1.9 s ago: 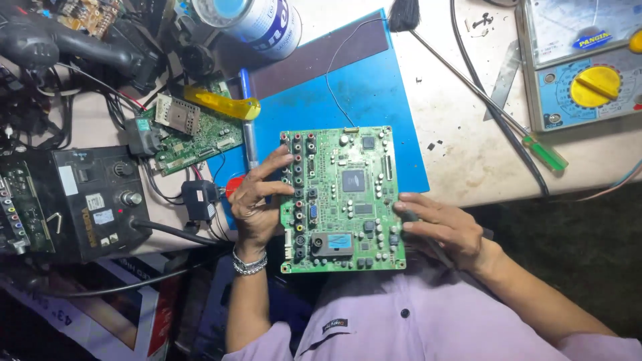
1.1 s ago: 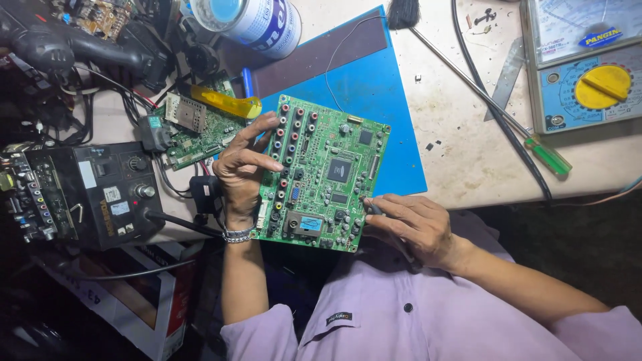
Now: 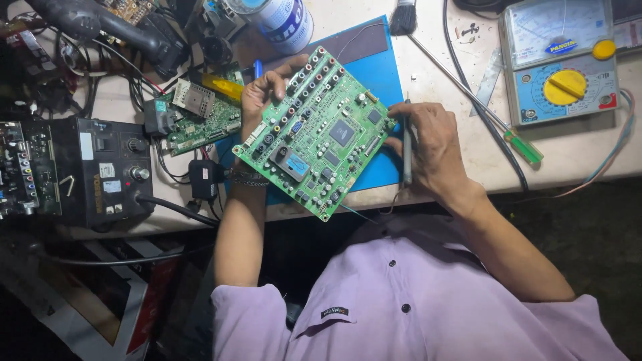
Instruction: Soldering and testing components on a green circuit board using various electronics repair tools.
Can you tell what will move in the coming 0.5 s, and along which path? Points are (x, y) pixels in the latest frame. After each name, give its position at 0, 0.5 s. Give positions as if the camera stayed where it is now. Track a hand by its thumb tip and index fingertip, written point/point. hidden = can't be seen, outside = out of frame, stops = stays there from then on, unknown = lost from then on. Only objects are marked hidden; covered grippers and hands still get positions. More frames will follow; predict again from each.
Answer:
large green circuit board: (316, 133) (335, 141)
grey test probe with dark tip: (407, 147) (414, 186)
left hand: (212, 73)/(216, 82) (208, 49)/(214, 65)
right hand: (496, 118)/(492, 127) (518, 159)/(510, 171)

